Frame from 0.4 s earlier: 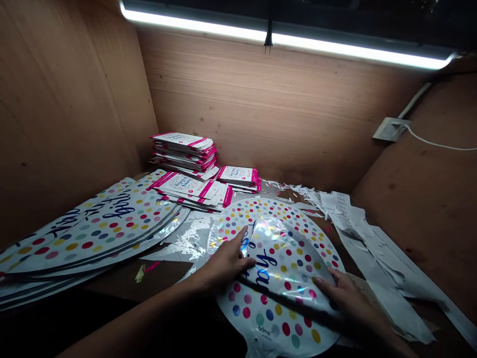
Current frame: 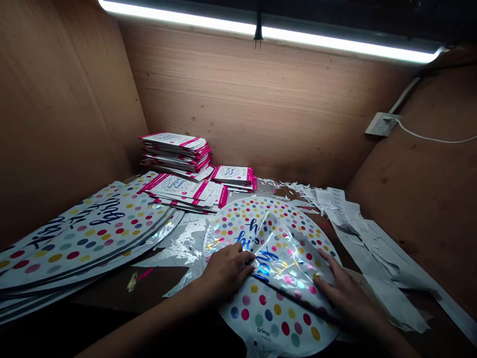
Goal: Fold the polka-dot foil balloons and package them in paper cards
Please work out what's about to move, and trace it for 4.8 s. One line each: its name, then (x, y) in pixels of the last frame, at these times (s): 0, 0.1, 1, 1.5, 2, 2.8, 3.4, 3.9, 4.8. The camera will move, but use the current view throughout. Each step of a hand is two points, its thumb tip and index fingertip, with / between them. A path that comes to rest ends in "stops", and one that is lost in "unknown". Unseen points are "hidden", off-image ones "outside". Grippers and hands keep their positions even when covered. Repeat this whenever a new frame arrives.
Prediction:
polka-dot foil birthday balloon: (287, 264) (287, 263) (278, 241) (270, 267) (266, 245) (262, 247) (290, 324) (280, 307) (284, 284)
left hand: (251, 268)/(254, 260) (256, 266)/(255, 261) (265, 243)/(270, 232) (243, 260)/(247, 261) (244, 236)/(233, 246) (265, 245)/(259, 223) (272, 287)/(294, 273) (270, 279)/(275, 279) (269, 274)/(272, 272)
right hand: (321, 272)/(318, 246) (318, 270)/(313, 251) (308, 245)/(295, 241) (294, 263)/(284, 257) (292, 249)/(287, 231) (269, 260)/(270, 235) (329, 326)/(298, 287) (307, 346)/(278, 303) (299, 291)/(282, 279)

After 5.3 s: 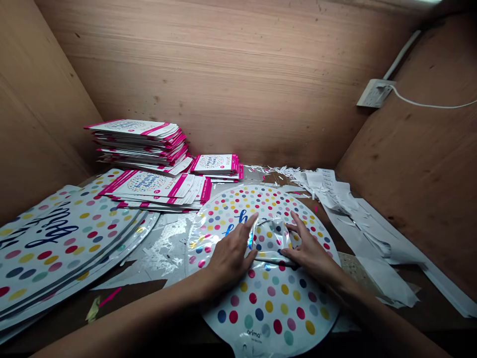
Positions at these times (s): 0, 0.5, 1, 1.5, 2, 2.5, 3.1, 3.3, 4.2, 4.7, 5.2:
polka-dot foil birthday balloon: (271, 242) (277, 235) (263, 226) (285, 217) (275, 247) (277, 225) (284, 221) (290, 213) (308, 200) hidden hidden
pink and white paper card sleeve: (148, 185) (148, 185) (148, 185) (175, 189) (201, 195) (252, 199) (268, 201) (263, 195) (263, 187) (274, 198) (297, 191)
left hand: (254, 249)/(259, 218) (258, 249)/(267, 240) (254, 226)/(257, 236) (200, 193)/(192, 173) (198, 193)/(207, 187) (265, 195)/(271, 195) (272, 223)/(286, 195) (274, 225)/(286, 192) (261, 209)/(282, 179) (270, 220)/(290, 187) (290, 214)/(274, 170)
right hand: (284, 246)/(295, 211) (289, 233)/(290, 205) (280, 217)/(265, 212) (288, 219)/(284, 203) (277, 250)/(269, 244) (278, 230)/(276, 228) (292, 219)/(284, 210) (299, 213)/(287, 201) (309, 201)/(305, 193) (297, 208)/(294, 216) unknown

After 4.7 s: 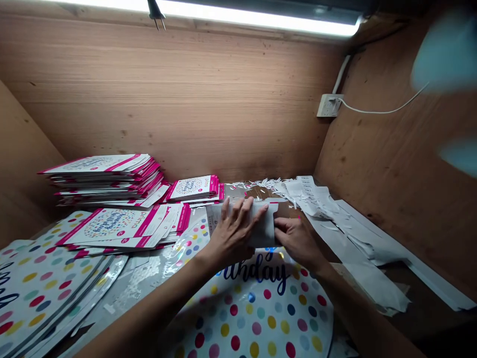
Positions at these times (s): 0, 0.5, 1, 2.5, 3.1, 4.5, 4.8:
pink and white paper card sleeve: (242, 224) (261, 214) (261, 272) (254, 266) (249, 312) (200, 326) (184, 225)
left hand: (250, 243)/(264, 206) (267, 235)/(245, 192) (266, 236)/(263, 241) (250, 243)/(249, 226) (246, 266)/(253, 232) (196, 298)/(221, 281) (187, 220)/(201, 221)

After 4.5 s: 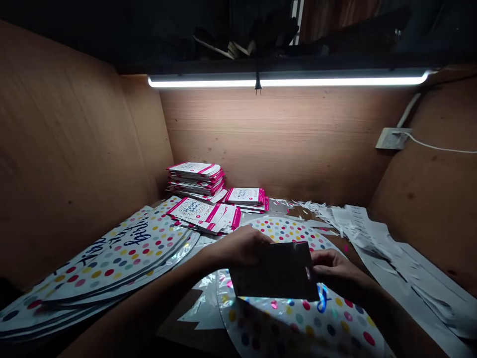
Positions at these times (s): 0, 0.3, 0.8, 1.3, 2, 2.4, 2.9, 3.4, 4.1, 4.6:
polka-dot foil birthday balloon: (294, 303) (294, 303) (294, 303) (288, 281) (288, 295) (287, 288) (291, 282) (296, 292) (292, 286) (290, 292)
pink and white paper card sleeve: (273, 271) (251, 215) (246, 194) stops
left hand: (258, 265)/(275, 261) (249, 214)/(258, 217) (251, 204)/(252, 194) (254, 347)/(261, 307) (256, 288)/(257, 289) (258, 286)/(272, 271) (279, 303)/(286, 303) unknown
right hand: (309, 272)/(302, 270) (302, 261)/(298, 262) (286, 322)/(290, 316) (290, 319)/(294, 320) (312, 297)/(311, 306) (307, 282)/(321, 297) (308, 282)/(315, 296) (296, 237)/(304, 241) (307, 239)/(306, 226) (321, 287)/(313, 263)

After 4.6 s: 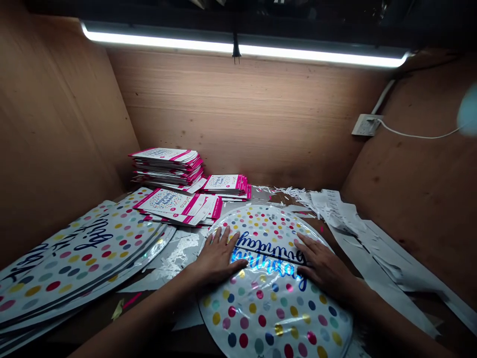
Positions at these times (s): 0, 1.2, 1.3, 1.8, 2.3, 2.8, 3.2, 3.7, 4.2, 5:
polka-dot foil birthday balloon: (272, 278) (287, 270) (276, 286) (275, 293) (270, 254) (272, 251) (271, 251) (270, 250) (261, 244) (263, 236)
left hand: (246, 262)/(238, 233) (259, 268)/(273, 273) (257, 311)/(277, 319) (234, 292)/(248, 292) (240, 256)/(228, 266) (242, 266)/(244, 234) (237, 265)/(237, 240) (238, 255)/(239, 246) (233, 249)/(227, 228) (252, 235)/(253, 231)
right hand: (301, 269)/(294, 247) (300, 256)/(312, 220) (303, 268)/(296, 238) (303, 287)/(296, 290) (287, 253)/(297, 263) (286, 252)/(296, 263) (292, 260)/(293, 246) (275, 233)/(279, 225) (260, 232)/(268, 234) (291, 238)/(280, 238)

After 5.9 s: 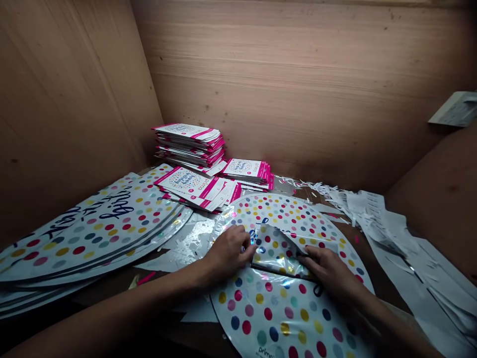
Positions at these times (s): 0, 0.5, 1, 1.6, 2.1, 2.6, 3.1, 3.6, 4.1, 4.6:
polka-dot foil birthday balloon: (282, 254) (283, 253) (288, 312) (298, 300) (306, 303) (299, 264) (306, 263) (309, 263) (314, 255) (318, 239)
left hand: (257, 246)/(251, 252) (284, 271)/(281, 237) (279, 268)/(295, 262) (278, 287)/(289, 287) (282, 298)/(284, 291) (283, 279)/(270, 279) (291, 296)/(296, 257) (302, 279)/(303, 260) (300, 247)/(295, 255) (265, 237)/(273, 220)
right hand: (299, 255)/(307, 268) (279, 271)/(275, 238) outside/(311, 322) (319, 349)/(294, 308) (319, 327)/(299, 304) (315, 272)/(331, 239) (322, 277)/(328, 241) (330, 285)/(316, 277) (335, 231)/(318, 237) (321, 249)/(315, 235)

